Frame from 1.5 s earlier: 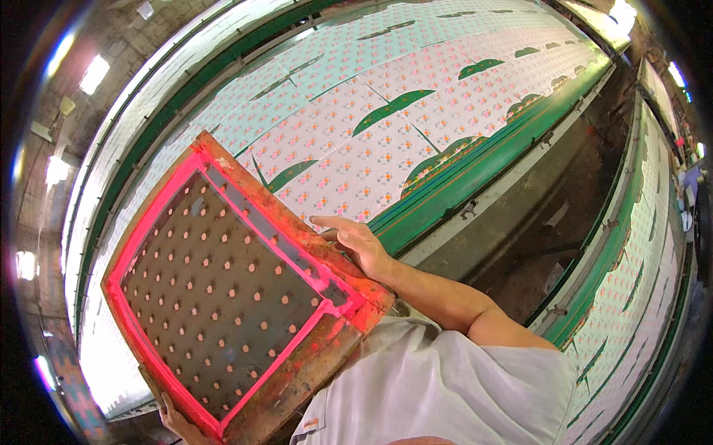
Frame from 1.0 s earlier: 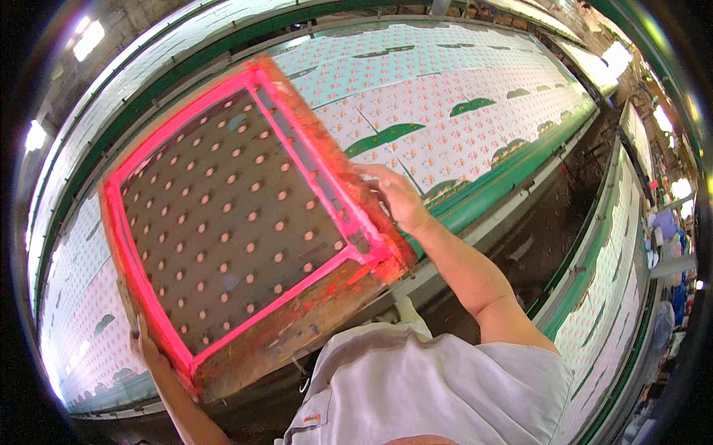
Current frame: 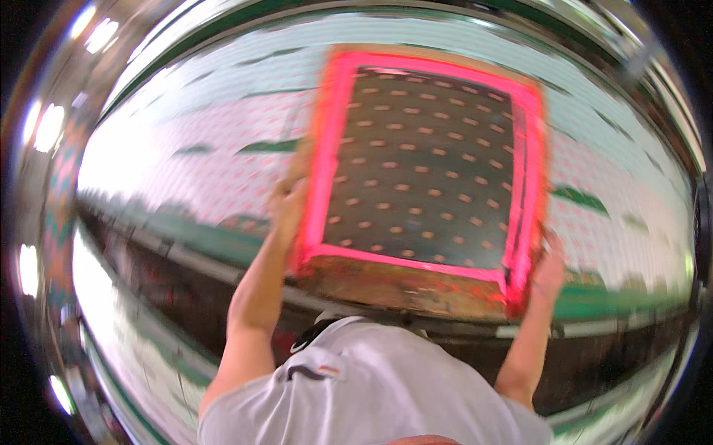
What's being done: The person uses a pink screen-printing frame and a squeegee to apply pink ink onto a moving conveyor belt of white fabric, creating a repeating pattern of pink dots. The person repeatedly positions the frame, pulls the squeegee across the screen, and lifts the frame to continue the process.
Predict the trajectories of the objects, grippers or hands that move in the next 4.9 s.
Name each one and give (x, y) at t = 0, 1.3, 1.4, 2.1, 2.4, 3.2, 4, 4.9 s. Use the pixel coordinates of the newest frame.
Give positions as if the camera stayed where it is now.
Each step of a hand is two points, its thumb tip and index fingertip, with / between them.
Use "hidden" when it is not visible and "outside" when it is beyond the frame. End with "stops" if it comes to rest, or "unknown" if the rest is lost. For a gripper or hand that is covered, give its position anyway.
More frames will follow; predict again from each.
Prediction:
wooden screen-printing frame with pink border: (423, 169) (385, 173) (382, 178) (406, 174) (411, 177) (415, 181) (416, 169) (417, 181)
wooden squeegee: (403, 289) (406, 272) (412, 269) (417, 236) (419, 240) (415, 200) (433, 83) (417, 218)
left hand: (306, 181)/(300, 185) (313, 175)/(308, 167) (312, 176)/(310, 167) (300, 174)/(307, 172) (293, 172)/(297, 173) (290, 176)/(285, 173) (286, 186)/(278, 183) (293, 171)/(288, 166)
right hand: (550, 242)/(542, 228) (441, 296)/(429, 276) (444, 289)/(432, 268) (439, 251)/(432, 230) (432, 249)/(428, 230) (430, 207)/(424, 202) (441, 83)/(428, 74) (431, 223)/(420, 212)

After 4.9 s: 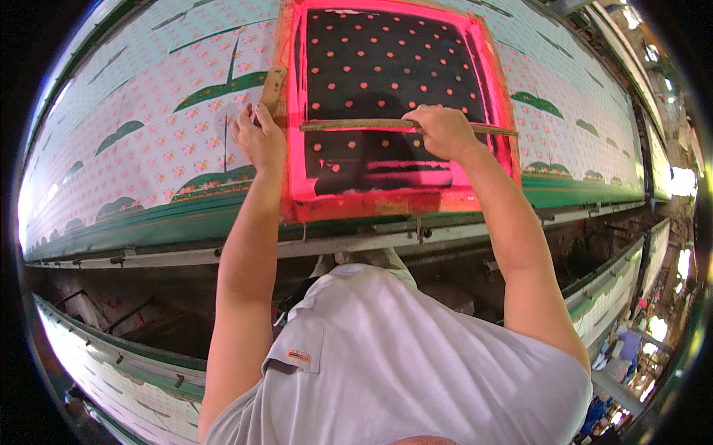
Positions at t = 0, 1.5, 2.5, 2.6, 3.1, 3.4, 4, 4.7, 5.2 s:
wooden screen-printing frame with pink border: (396, 95) (410, 88) (394, 94) (395, 93) (394, 93) (393, 98) (398, 90) (417, 92) (419, 90)
wooden squeegee: (407, 126) (411, 199) (420, 191) (416, 183) (497, 86) (484, 83) (416, 164) (420, 195) (424, 196)
left hand: (261, 106)/(249, 106) (242, 108)/(234, 134) (239, 115)/(255, 120) (240, 114)/(251, 119) (245, 120)/(255, 125) (247, 122)/(252, 129) (247, 105)/(254, 116) (264, 108)/(245, 127) (262, 111)/(246, 129)
right hand: (422, 128)/(408, 120) (516, 153)/(516, 136) (424, 202)/(406, 186) (416, 188)/(398, 173) (484, 77)/(492, 78) (475, 80)/(482, 76) (422, 176)/(406, 157) (510, 170)/(515, 147) (557, 172)/(531, 151)

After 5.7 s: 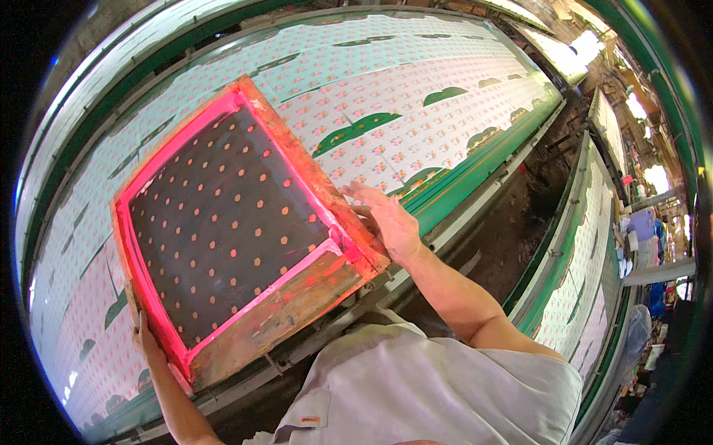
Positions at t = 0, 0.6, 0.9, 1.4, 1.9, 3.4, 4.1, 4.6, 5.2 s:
wooden screen-printing frame with pink border: (223, 222) (375, 129) (418, 119) (409, 114) (409, 122) (411, 120) (413, 126) (407, 122) (401, 123)
wooden squeegee: (278, 317) (427, 204) (468, 183) (462, 185) (454, 185) (442, 152) (437, 160) (385, 79) (367, 70)
left hand: (140, 307)/(146, 316) (241, 217)/(236, 227) (333, 182)/(326, 191) (354, 171)/(344, 178) (356, 163)/(341, 172) (345, 163)/(331, 173) (347, 164)/(330, 171) (351, 171)/(330, 176) (351, 173)/(331, 181)
right hand: (397, 192)/(353, 187) (477, 120)/(453, 120) (497, 122)/(482, 123) (505, 126)/(488, 123) (489, 154)/(482, 146) (448, 151)/(435, 147) (440, 157)/(430, 158) (383, 78)/(373, 75) (372, 71)/(359, 69)

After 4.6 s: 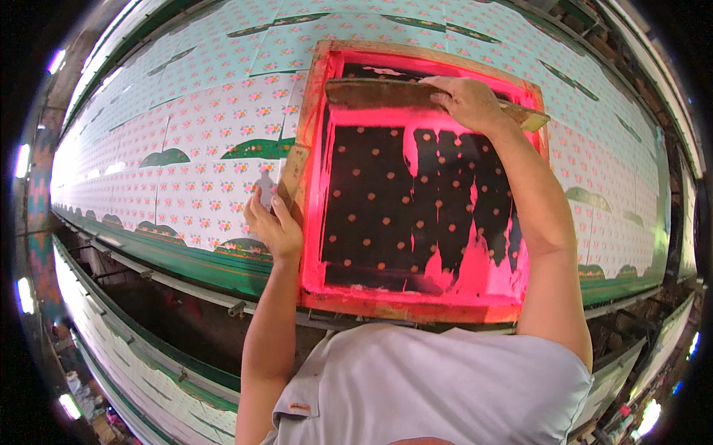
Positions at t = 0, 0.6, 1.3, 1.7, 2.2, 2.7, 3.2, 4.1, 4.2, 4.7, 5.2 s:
wooden screen-printing frame with pink border: (423, 178) (421, 172) (422, 184) (427, 188) (428, 170) (446, 182) (440, 183) (316, 205) (312, 203) (421, 168) (448, 183)
wooden squeegee: (437, 100) (441, 73) (426, 206) (415, 285) (419, 305) (417, 300) (418, 301) (333, 353) (332, 353) (397, 303) (420, 307)
left hand: (277, 198)/(258, 189) (278, 200)/(262, 192) (288, 182)/(273, 175) (288, 175)/(276, 165) (295, 175)/(275, 177) (284, 178)/(264, 188) (289, 181)/(274, 193) (130, 270)/(130, 267) (131, 274)/(131, 270) (236, 183)/(232, 192) (277, 183)/(272, 190)
right hand: (434, 97)/(424, 85) (446, 77)/(431, 66) (440, 213)/(428, 200) (426, 295)/(416, 279) (425, 326)/(427, 300) (540, 256)/(548, 233) (566, 253)/(552, 231) (494, 245)/(475, 216) (488, 240)/(468, 213) (553, 242)/(538, 213) (569, 256)/(557, 229)

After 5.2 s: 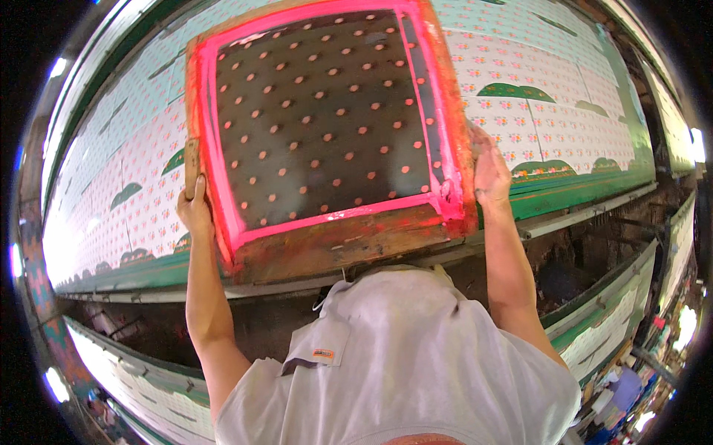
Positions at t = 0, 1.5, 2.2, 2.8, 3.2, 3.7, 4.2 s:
wooden screen-printing frame with pink border: (323, 120) (326, 126) (325, 130) (330, 130) (328, 128) (345, 115) (422, 152)
wooden squeegee: (340, 245) (435, 107) (330, 194) (341, 244) (348, 242) (356, 241) (435, 284)
left hand: (200, 177)/(201, 186) (202, 174)/(208, 182) (190, 177)/(206, 178) (205, 171)/(204, 187) (208, 174)/(206, 188) (203, 171)/(206, 180) (202, 213)/(200, 213)
right hand: (496, 148)/(474, 127) (423, 112)/(436, 110) (353, 210)/(341, 187) (397, 228)/(389, 200) (499, 162)/(475, 141) (520, 148)/(484, 127) (577, 175)/(550, 148)

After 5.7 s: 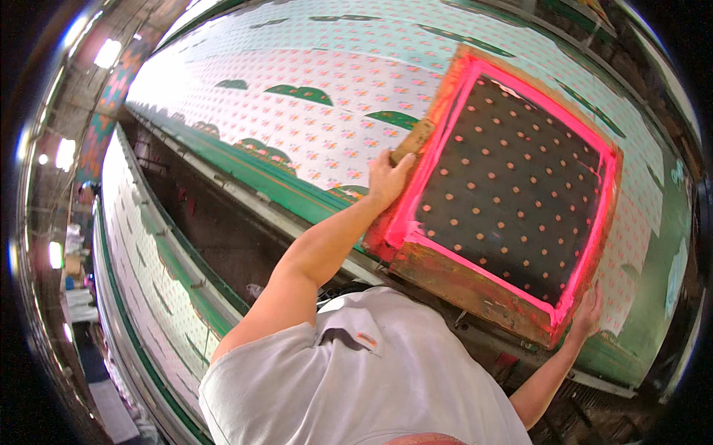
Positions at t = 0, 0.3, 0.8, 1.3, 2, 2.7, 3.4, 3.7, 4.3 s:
wooden squeegee: (470, 291) (470, 288) (481, 281) (499, 253) (514, 194) (539, 112) (528, 169) (508, 223) (472, 287)
left hand: (410, 156)/(399, 160) (412, 154)/(402, 159) (411, 153)/(405, 148) (403, 152)/(395, 147) (396, 155)/(380, 145) (401, 163)/(385, 150) (403, 154)/(392, 146) (401, 148)/(395, 142) (414, 149)/(394, 138)
right hand: (588, 293)/(594, 280) (497, 315)/(501, 300) (496, 299)/(490, 278) (500, 261)/(499, 247) (517, 202)/(507, 192) (542, 113)/(534, 101) (531, 171)/(521, 161) (512, 229)/(506, 214) (460, 297)/(470, 275)

